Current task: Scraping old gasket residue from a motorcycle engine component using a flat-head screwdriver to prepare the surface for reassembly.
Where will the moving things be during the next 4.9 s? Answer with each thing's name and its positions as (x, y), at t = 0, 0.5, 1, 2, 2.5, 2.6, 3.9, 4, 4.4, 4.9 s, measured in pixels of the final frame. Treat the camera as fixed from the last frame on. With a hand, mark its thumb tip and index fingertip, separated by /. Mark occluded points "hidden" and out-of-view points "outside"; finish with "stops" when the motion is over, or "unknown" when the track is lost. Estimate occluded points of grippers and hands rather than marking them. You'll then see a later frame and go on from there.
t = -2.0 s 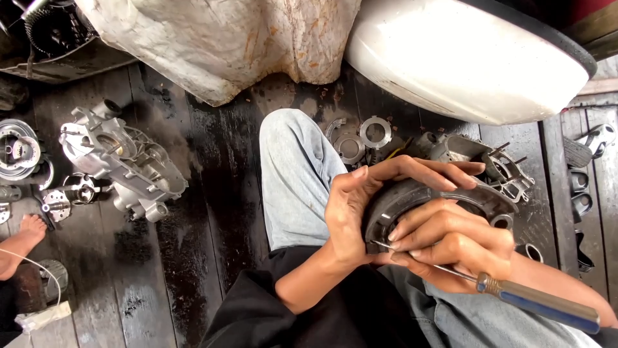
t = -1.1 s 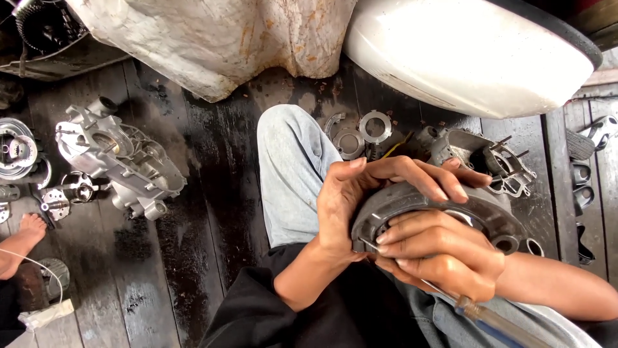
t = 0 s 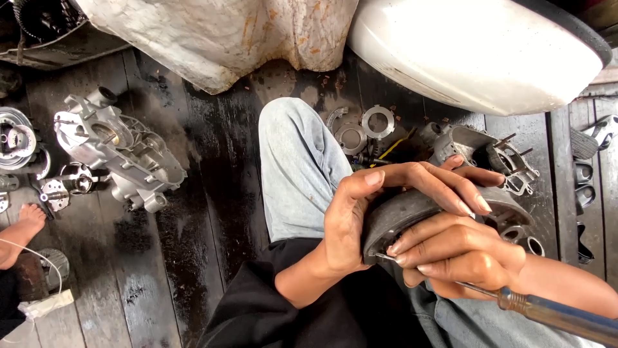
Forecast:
curved grey metal brake shoe: (430, 203) (434, 209) (444, 214) (433, 212) (439, 210) (438, 209) (442, 209) (441, 207) (433, 204) (435, 202)
blue-handled flat-head screwdriver: (500, 297) (485, 311) (473, 322) (480, 313) (483, 309) (483, 305) (493, 303) (492, 302) (490, 299) (489, 297)
left hand: (381, 174)/(452, 216) (383, 178)/(457, 225) (387, 186)/(462, 231) (380, 178)/(449, 224) (384, 183)/(447, 221) (383, 182)/(445, 220) (382, 184)/(454, 219) (383, 184)/(453, 215) (379, 179)/(446, 214) (380, 180)/(454, 206)
right hand: (433, 293)/(429, 270) (413, 291)/(416, 276) (406, 290)/(414, 286) (388, 285)/(412, 282) (395, 267)/(415, 265) (393, 268)/(414, 264) (398, 263)/(426, 264) (402, 257)/(428, 260) (394, 268)/(420, 271) (399, 265)/(417, 266)

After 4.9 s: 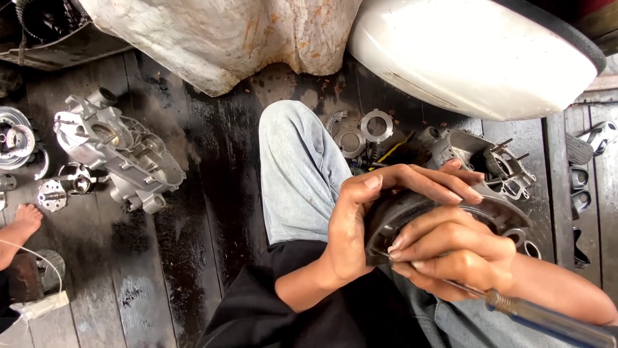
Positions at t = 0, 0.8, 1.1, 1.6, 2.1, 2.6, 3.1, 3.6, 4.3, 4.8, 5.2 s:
curved grey metal brake shoe: (435, 203) (435, 203) (439, 201) (452, 196) (455, 202) (454, 203) (446, 193) (371, 171) (405, 184) (393, 167) (401, 163)
blue-handled flat-head screwdriver: (489, 298) (487, 300) (490, 298) (483, 303) (475, 309) (471, 308) (480, 298) (486, 231) (456, 286) (435, 202) (440, 199)
left hand: (381, 181)/(453, 206) (380, 183)/(453, 208) (381, 184)/(454, 205) (370, 180)/(431, 201) (365, 181)/(432, 206) (362, 180)/(431, 208) (356, 184)/(422, 201) (308, 221)/(376, 205) (367, 241)/(437, 200) (347, 239)/(405, 204) (391, 217)/(355, 136)
right hand: (399, 266)/(417, 267) (397, 269)/(422, 272) (399, 262)/(415, 263) (400, 270)/(413, 269) (401, 270)/(412, 267) (391, 267)/(409, 269) (394, 270)/(415, 269) (414, 249)/(433, 242) (393, 239)/(387, 249) (391, 250)/(384, 228) (397, 241)/(392, 228)

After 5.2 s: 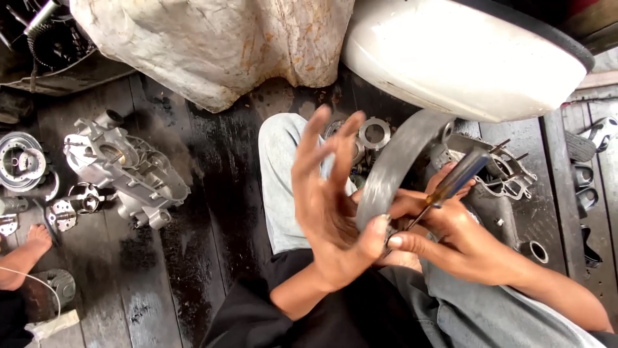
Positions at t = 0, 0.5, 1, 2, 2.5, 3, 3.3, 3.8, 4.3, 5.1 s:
curved grey metal brake shoe: (391, 166) (348, 202) (372, 283) (378, 281) (404, 283) (421, 293) (420, 291) (421, 296) stops
blue-handled flat-head screwdriver: (435, 201) (426, 208) (437, 197) (534, 255) (530, 276) (546, 290) (550, 287) (539, 278) (534, 292) (517, 287)
left hand: (381, 219)/(340, 143) (379, 157)/(400, 116) (383, 242)/(419, 197) (399, 244)/(427, 195) (406, 231)/(426, 169) (415, 253)/(433, 204) (417, 251)/(438, 198) (419, 249)/(425, 199) (419, 252)/(420, 205) (409, 242)/(413, 207)
right hand: (393, 244)/(389, 231) (409, 237)/(402, 219) (426, 239)/(419, 231) (446, 251)/(474, 239) (459, 260)/(467, 253) (471, 287)/(487, 269) (469, 288)/(488, 270) (463, 277)/(481, 264) (456, 278)/(466, 269) (430, 262)/(458, 260)

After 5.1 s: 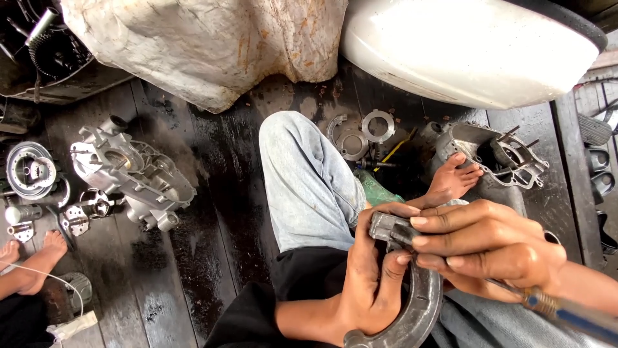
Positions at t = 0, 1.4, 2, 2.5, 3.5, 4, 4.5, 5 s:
curved grey metal brake shoe: (422, 307) (416, 307) (416, 309) (417, 309) (417, 313) (418, 316) (412, 302) (389, 279)
blue-handled flat-head screwdriver: (521, 295) (496, 313) (503, 302) (502, 295) (519, 283) (525, 279) (543, 263) (522, 278)
left hand: (407, 250)/(410, 213) (404, 250)/(404, 212) (404, 251)/(404, 215) (406, 252)/(405, 216) (405, 257)/(405, 221) (408, 263)/(406, 223) (394, 257)/(401, 218) (358, 254)/(345, 210)
right hand: (431, 269)/(458, 268) (423, 276)/(435, 271) (429, 280)/(442, 271) (420, 271)/(448, 269) (451, 276)/(458, 271) (430, 271)/(466, 268) (456, 264)/(492, 260) (438, 284)/(467, 265)

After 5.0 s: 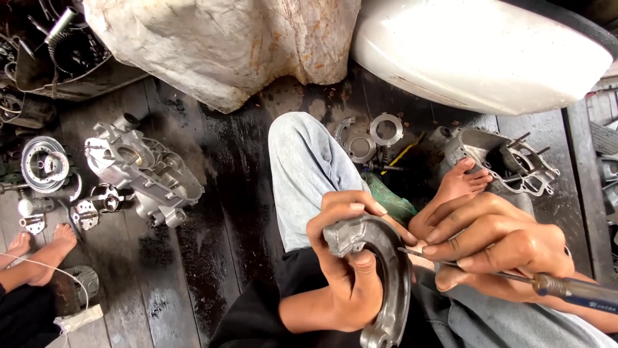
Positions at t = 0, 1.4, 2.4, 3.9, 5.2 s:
curved grey metal brake shoe: (396, 276) (396, 265) (403, 256) (404, 253) (400, 251)
blue-handled flat-head screwdriver: (529, 281) (527, 290) (530, 301) (528, 287) (527, 285)
left hand: (366, 250)/(353, 207) (358, 239)/(360, 190) (353, 233)/(360, 185) (372, 226)/(391, 175) (372, 217)/(395, 167)
right hand: (444, 285)/(474, 267) (450, 290)/(457, 267) (443, 303)/(460, 276) (444, 286)/(457, 271) (436, 287)/(455, 269)

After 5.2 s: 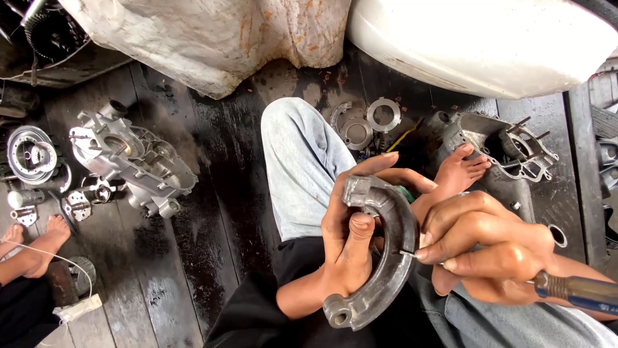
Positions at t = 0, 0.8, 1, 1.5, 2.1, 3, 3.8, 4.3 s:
curved grey metal brake shoe: (398, 249) (401, 252) (400, 246) (402, 247) (392, 251) (378, 248) (390, 246) (390, 251)
blue-handled flat-head screwdriver: (529, 281) (533, 290) (526, 291) (527, 280) (541, 240) (504, 299) (529, 292) (529, 293)
left hand: (368, 214)/(393, 160) (360, 218)/(385, 162) (367, 200)/(406, 153) (378, 199)/(421, 151) (393, 210)/(413, 154) (384, 203)/(392, 138) (381, 191)/(392, 122) (380, 197)/(383, 128)
right hand: (434, 283)/(454, 265) (429, 285)/(459, 268) (430, 276)/(450, 269) (425, 280)/(450, 259) (437, 243)/(469, 232) (414, 276)/(435, 262) (437, 280)/(464, 264) (432, 283)/(456, 264)

